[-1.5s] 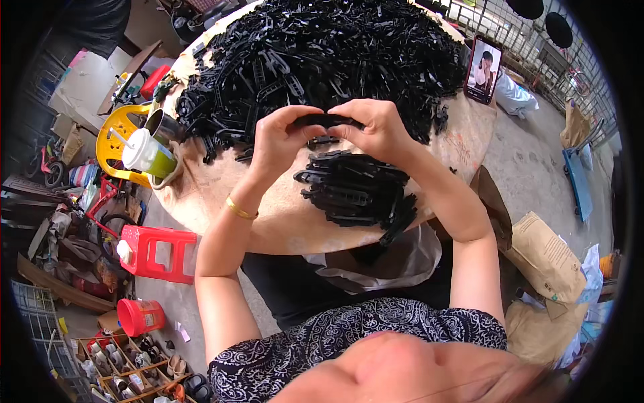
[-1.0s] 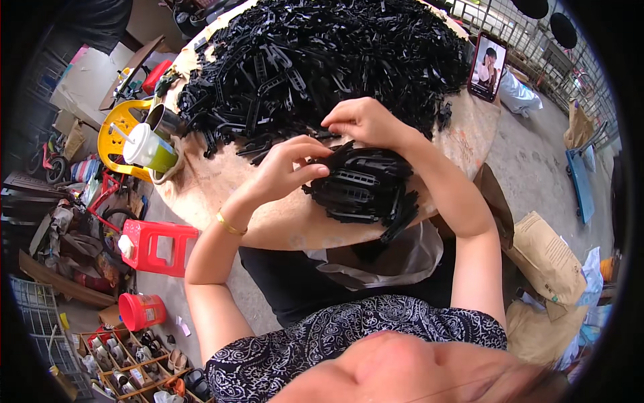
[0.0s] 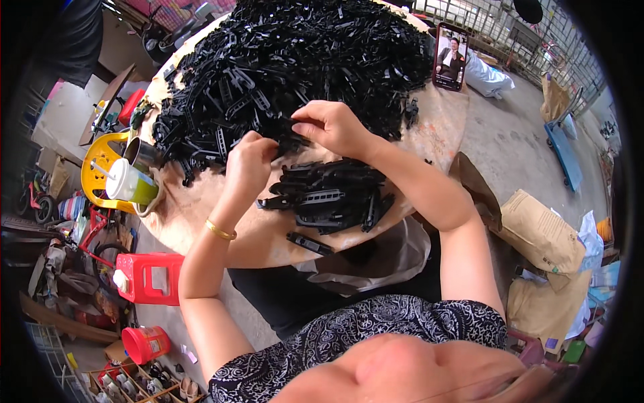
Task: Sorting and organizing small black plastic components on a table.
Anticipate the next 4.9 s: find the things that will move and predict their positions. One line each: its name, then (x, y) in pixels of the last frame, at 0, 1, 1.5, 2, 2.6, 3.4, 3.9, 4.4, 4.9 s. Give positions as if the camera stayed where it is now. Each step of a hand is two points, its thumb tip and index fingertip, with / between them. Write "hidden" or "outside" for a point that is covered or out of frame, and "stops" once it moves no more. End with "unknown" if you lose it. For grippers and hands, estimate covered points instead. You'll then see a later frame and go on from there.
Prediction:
black plastic clip: hidden hidden hidden hidden hidden (282, 128) (285, 135) stops
left hand: (270, 148)/(272, 141) (286, 137)/(283, 122) (289, 145)/(285, 128) (291, 147)/(286, 130) (289, 165)/(287, 145) (276, 133)/(275, 126) (284, 145)/(278, 127) (287, 151)/(283, 131) (288, 149)/(283, 132)
right hand: (298, 129)/(295, 119) (298, 143)/(289, 128) (299, 147)/(294, 126) (302, 147)/(297, 128) (305, 145)/(300, 133) (300, 139)/(288, 130) (294, 148)/(290, 120) (299, 148)/(296, 131) (298, 145)/(295, 129)

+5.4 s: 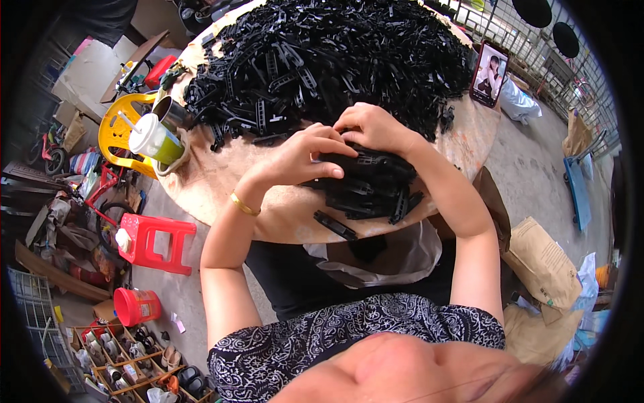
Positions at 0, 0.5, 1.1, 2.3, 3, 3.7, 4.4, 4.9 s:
black plastic clip: hidden (302, 127) (318, 124) (330, 124) hidden hidden hidden hidden
black plastic clip: hidden hidden hidden hidden (278, 140) (328, 116) (326, 121) (331, 121)
left hand: (341, 174)/(353, 155) (296, 135)/(301, 126) (312, 106)/(327, 110) (329, 131)/(331, 113) (278, 147)/(274, 136) (315, 117)/(324, 103) (327, 130)/(322, 113) (325, 130)/(326, 114)
right hand: (344, 140)/(338, 131) (339, 121)/(332, 117) (337, 123)/(330, 115) (340, 133)/(339, 113) (341, 130)/(334, 120) (336, 124)/(339, 109) (339, 134)/(333, 113) (341, 132)/(337, 116)

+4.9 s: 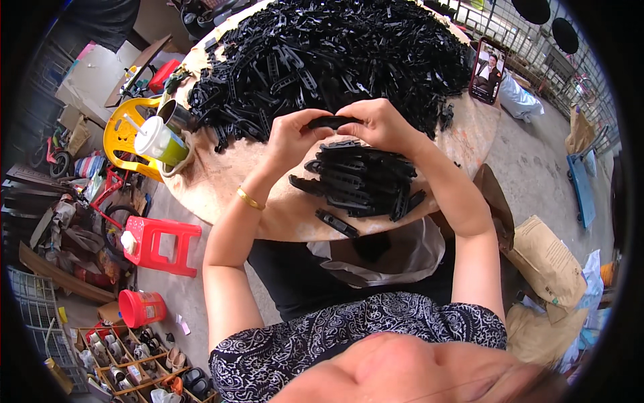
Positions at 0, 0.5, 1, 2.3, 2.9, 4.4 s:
stack of assembled black plastic clips: (362, 179) (360, 183) (382, 232) hidden hidden hidden
left hand: (327, 131)/(327, 114) (352, 229)/(334, 147) (363, 264)/(377, 223) (235, 68)/(223, 70) (285, 62)/(261, 63) (350, 106)/(352, 115)
right hand: (343, 132)/(338, 116) (378, 223)/(366, 160) (396, 263)/(389, 242) (342, 173)/(345, 151) (372, 275)/(366, 255) (373, 128)/(364, 119)

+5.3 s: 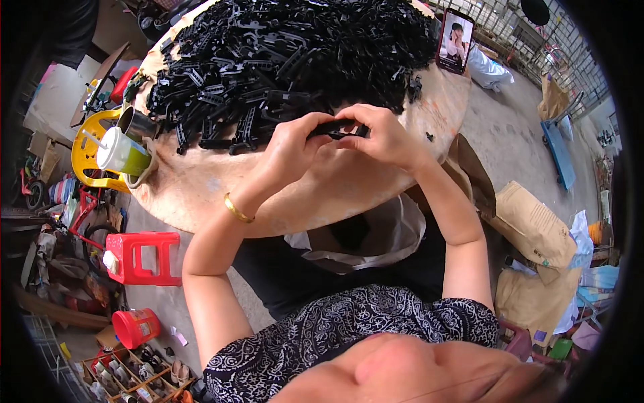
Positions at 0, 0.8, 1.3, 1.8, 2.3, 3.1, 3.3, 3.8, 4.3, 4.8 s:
black plastic clip: (336, 128) (338, 133) (344, 146) (359, 185) stops
black plastic clip: hidden hidden hidden (366, 122) (355, 139) (356, 135) (344, 131) (352, 138) (360, 155) (350, 176)
left hand: (326, 140)/(330, 118) (329, 142)/(334, 122) (339, 156)/(340, 138) (366, 135)/(349, 121) (333, 151)/(340, 136) (341, 139)/(345, 131) (338, 143)/(339, 124) (341, 149)/(342, 130) (337, 155)/(334, 124) (309, 142)/(313, 130)
right hand: (340, 144)/(337, 118) (343, 147)/(342, 126) (357, 150)/(355, 135) (380, 118)/(374, 104) (372, 123)/(368, 110) (348, 146)/(344, 127) (351, 148)/(348, 122) (355, 151)/(353, 132) (360, 165)/(357, 145) (366, 104)/(367, 103)

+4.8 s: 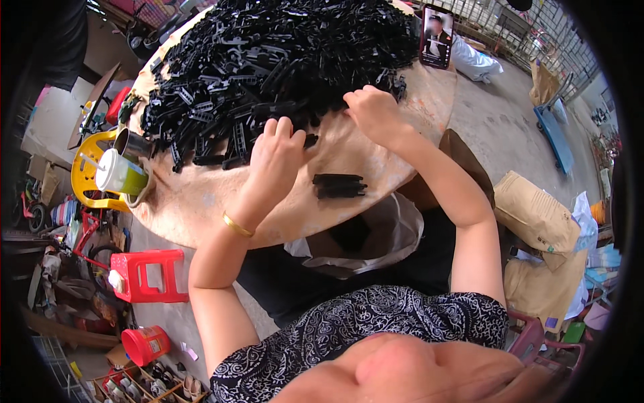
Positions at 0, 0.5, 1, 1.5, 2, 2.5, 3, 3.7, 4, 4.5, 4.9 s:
black plastic clip: (307, 141) (307, 129) (317, 139) (324, 142) (328, 145) (340, 168) (336, 171) stops
black plastic clip: hidden hidden hidden hidden hidden hidden (291, 109) (297, 134) (309, 135) (323, 133) (333, 139)
left hand: (298, 151)/(301, 138) (297, 119)/(305, 127) (325, 141)/(328, 134) (328, 154)/(325, 135) (330, 155)/(328, 135) (330, 175)/(325, 155) (283, 121)/(282, 110) (292, 115)/(301, 119) (305, 121)/(316, 143) (321, 145)/(317, 126) (328, 152)/(326, 133)
right hand: (353, 108)/(354, 107) (343, 117)/(331, 111) (333, 145)/(325, 127) (342, 154)/(337, 133) (343, 155)/(340, 139) (372, 121)/(376, 113) (383, 115)/(385, 108) (340, 119)/(335, 101) (332, 141)/(326, 134) (333, 145)/(326, 118) (341, 152)/(333, 132)

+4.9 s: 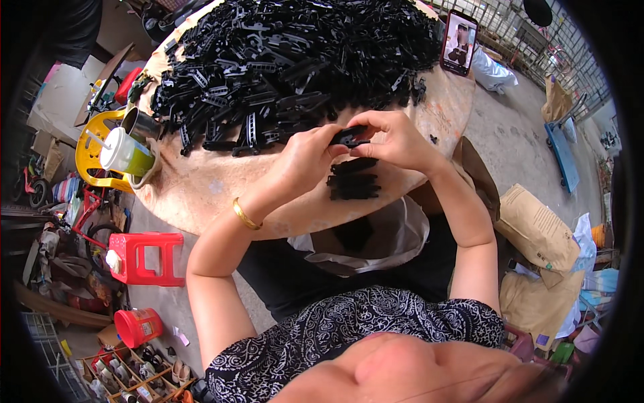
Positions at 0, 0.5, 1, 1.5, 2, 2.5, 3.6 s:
black plastic clip: (349, 135) (348, 141) (357, 168) stops
black plastic clip: hidden hidden (301, 142) (324, 111) (335, 122) (334, 128) (343, 158)
left hand: (342, 148)/(342, 128) (346, 155)/(344, 139) (294, 150)/(301, 136) (315, 108)/(327, 114) (329, 127)/(330, 117) (329, 142)/(327, 121) (296, 108)/(295, 91)
right hand: (356, 149)/(349, 128) (356, 151)/(354, 131) (385, 118)/(379, 97) (360, 106)/(354, 88) (353, 127)/(348, 119) (346, 137)/(345, 110) (351, 132)/(350, 122)

